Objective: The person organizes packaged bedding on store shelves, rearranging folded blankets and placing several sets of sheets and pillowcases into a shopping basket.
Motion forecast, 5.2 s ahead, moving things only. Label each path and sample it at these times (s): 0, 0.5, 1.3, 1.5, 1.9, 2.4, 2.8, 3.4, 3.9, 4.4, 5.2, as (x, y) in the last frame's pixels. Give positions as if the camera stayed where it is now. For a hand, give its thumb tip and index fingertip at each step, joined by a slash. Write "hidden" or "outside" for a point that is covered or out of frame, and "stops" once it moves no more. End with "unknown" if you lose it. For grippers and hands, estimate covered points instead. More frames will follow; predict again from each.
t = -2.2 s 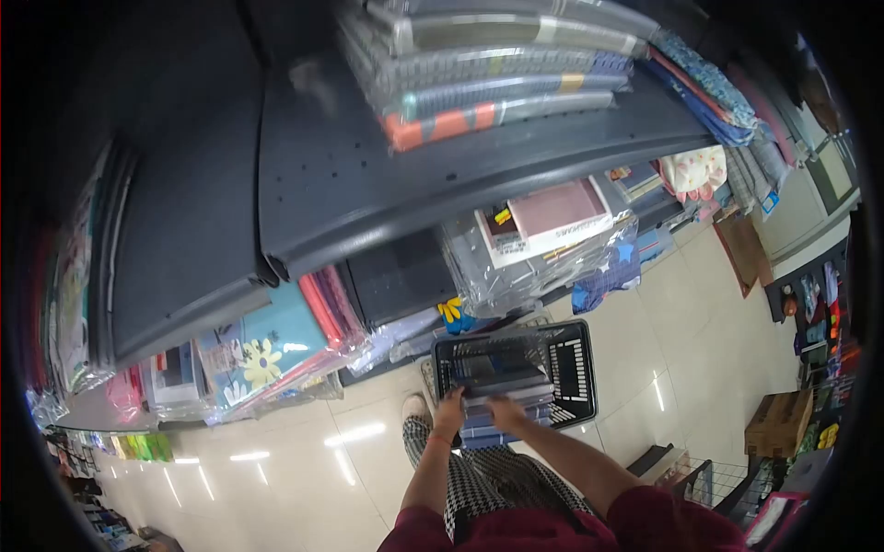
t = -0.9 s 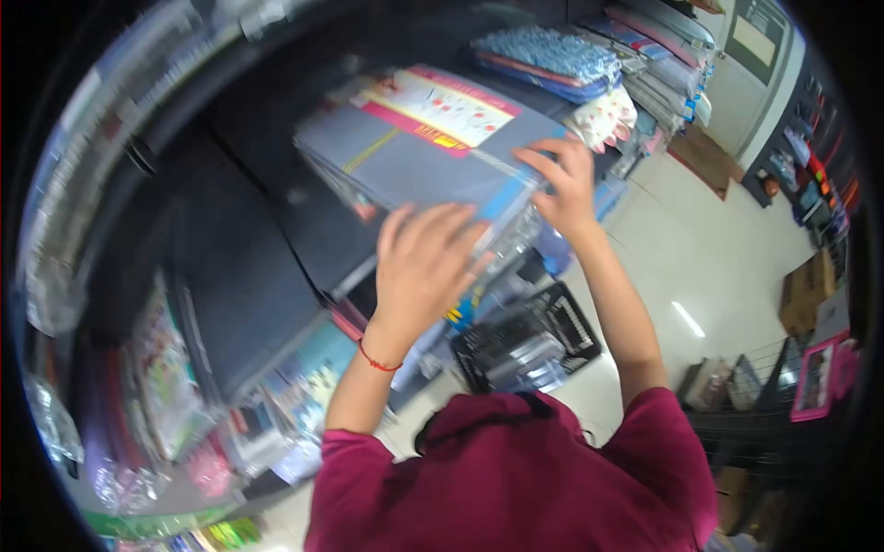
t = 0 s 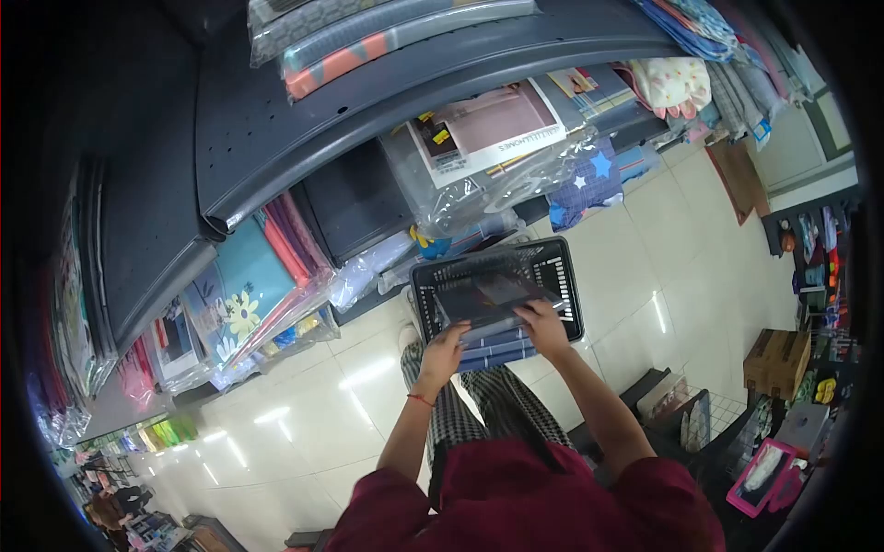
gray sheet package with white stripes: (311, 8) (311, 8) outside outside (574, 158) (522, 305) (481, 282) (486, 292) stops
gray and purple patterned sheet package: (359, 17) (359, 17) (359, 17) (359, 17) (359, 17) (359, 17) (359, 17) (359, 17) (359, 17) outside (622, 304)
left hand: (463, 349)/(468, 330) (442, 339)/(437, 320) (193, 143)/(151, 31) (261, 99)/outside (582, 477)/(642, 461) (498, 355)/(514, 331) (456, 313)/(462, 293) (448, 353)/(451, 330) (211, 186)/(218, 140) (284, 87)/(271, 7) (608, 310)/(636, 300)
right hand: (524, 330)/(517, 314) (494, 340)/(486, 323) outside (487, 59)/outside (714, 328)/(750, 293) (564, 337)/(562, 321) (503, 300)/(496, 285) (506, 373)/(506, 356) (509, 38)/outside (468, 43)/outside (617, 365)/(634, 349)

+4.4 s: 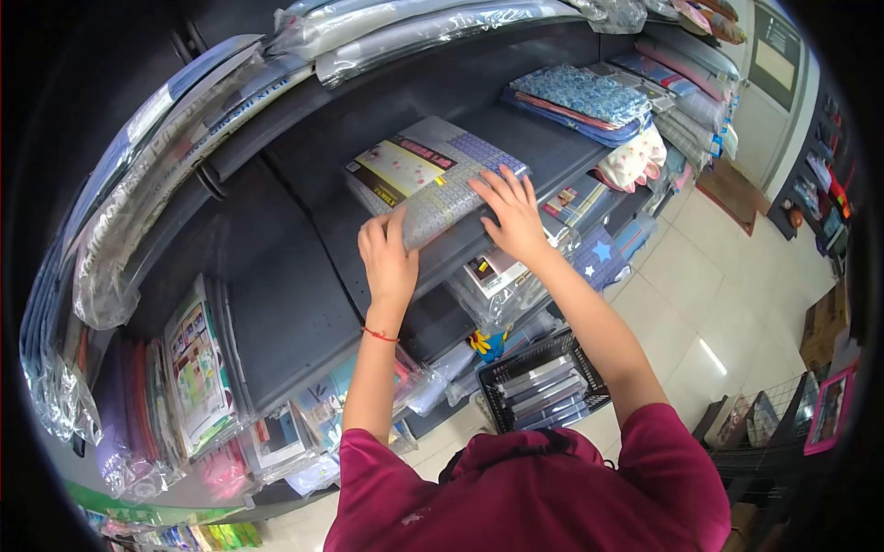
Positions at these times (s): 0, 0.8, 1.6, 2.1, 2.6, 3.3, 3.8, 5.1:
gray and purple patterned sheet package: (435, 177) (617, 332) (581, 370) (588, 378) stops
blue sheet package with tan stripes: (456, 200) (456, 200) (456, 200) (456, 200) (456, 199) (625, 352) (591, 356) (596, 363)
left hand: (413, 250)/(406, 213) (605, 335)/(621, 322) (576, 401)/(580, 384) (432, 240)/(427, 215) (423, 276)/(436, 250) (618, 353)/(635, 346) (587, 371)/(591, 353) (462, 312)/(474, 282)
right hand: (488, 219)/(476, 184) (639, 379)/(647, 364) (586, 398)/(594, 387) (553, 223)/(547, 197) (505, 245)/(493, 214) (622, 396)/(632, 383) (593, 380)/(595, 378) (527, 273)/(507, 246)

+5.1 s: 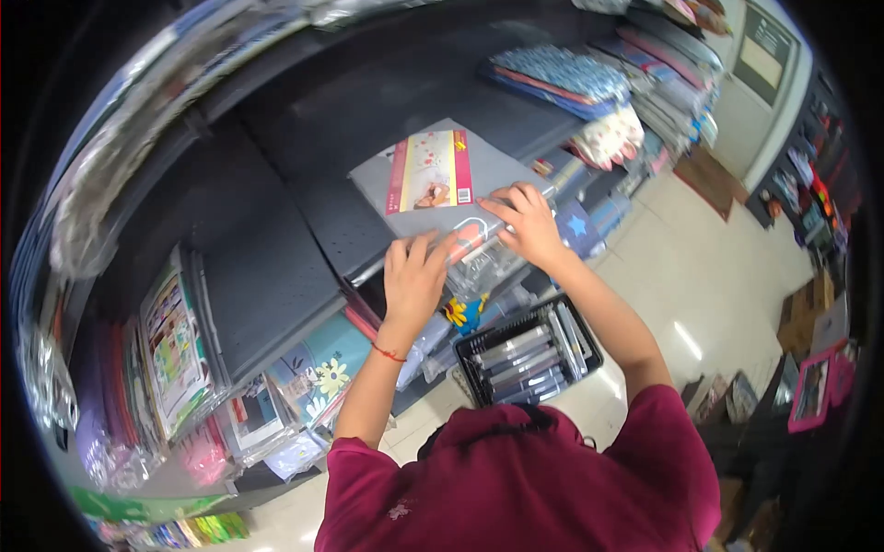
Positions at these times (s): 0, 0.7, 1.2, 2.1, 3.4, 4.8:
gray sheet package with coral corner: (445, 186) (610, 327) (570, 336) (567, 342) (396, 249) (296, 290)
left hand: (440, 267)/(452, 235) (621, 312)/(635, 306) (567, 376)/(573, 358) (578, 339)/(585, 329) (416, 358)/(432, 324) (433, 287)/(441, 283)
right hand: (504, 231)/(484, 202) (629, 354)/(639, 340) (582, 345)/(588, 337) (587, 367)/(594, 355) (514, 316)/(498, 294) (554, 397)/(558, 381)

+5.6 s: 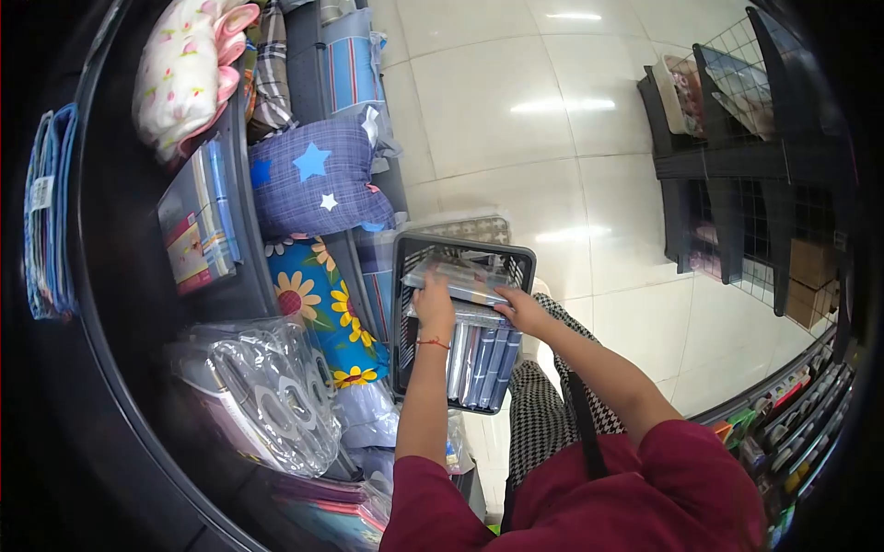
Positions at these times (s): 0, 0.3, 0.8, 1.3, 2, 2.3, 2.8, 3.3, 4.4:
gray and purple patterned sheet package: (470, 316) (470, 316) (470, 316) (470, 316) (470, 316) (470, 316) (470, 316) (467, 299) outside
blue sheet package with tan stripes: (459, 282) (460, 335) outside outside outside outside stops
left hand: (442, 293)/(447, 278) (454, 392)/(461, 364) outside outside outside outside (456, 430)/(444, 403) (452, 302)/(442, 300) outside
right hand: (495, 308)/(495, 288) (544, 377)/(536, 347) outside outside outside outside (534, 370)/(532, 337) (511, 310)/(515, 304) outside

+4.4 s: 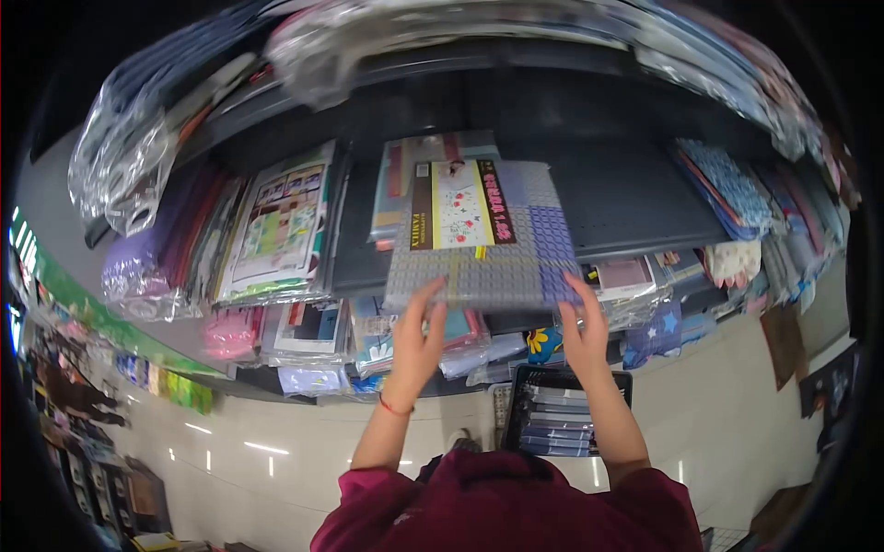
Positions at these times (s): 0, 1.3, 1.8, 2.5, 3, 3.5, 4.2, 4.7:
gray sheet package with white stripes: (555, 393) (555, 393) (567, 389) (644, 405) (577, 236) (444, 180) (452, 181) (452, 181)
gray and purple patterned sheet package: (483, 235) (446, 217) stops
left hand: (443, 310)/(440, 284) (505, 399)/(524, 399) (543, 397)/(556, 378) (620, 421)/(643, 399) (495, 321)/(524, 290) (392, 215)/(383, 191) (412, 270)/(409, 261) (541, 413)/(551, 391)
right hand: (564, 305)/(570, 277) (623, 477)/(630, 464) (596, 409)/(603, 389) (672, 444)/(683, 425) (640, 328)/(654, 306) (474, 211)/(484, 184) (612, 332)/(626, 313) (600, 469)/(607, 457)

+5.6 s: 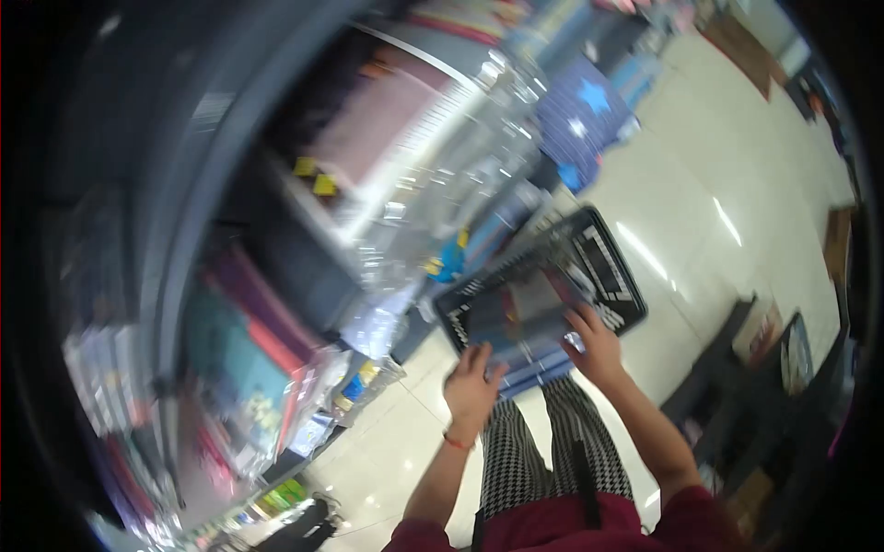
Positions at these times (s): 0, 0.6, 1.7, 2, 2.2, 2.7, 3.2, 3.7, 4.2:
gray sheet package with bright blue stripe: (522, 317) hidden (78, 329) (79, 319) stops

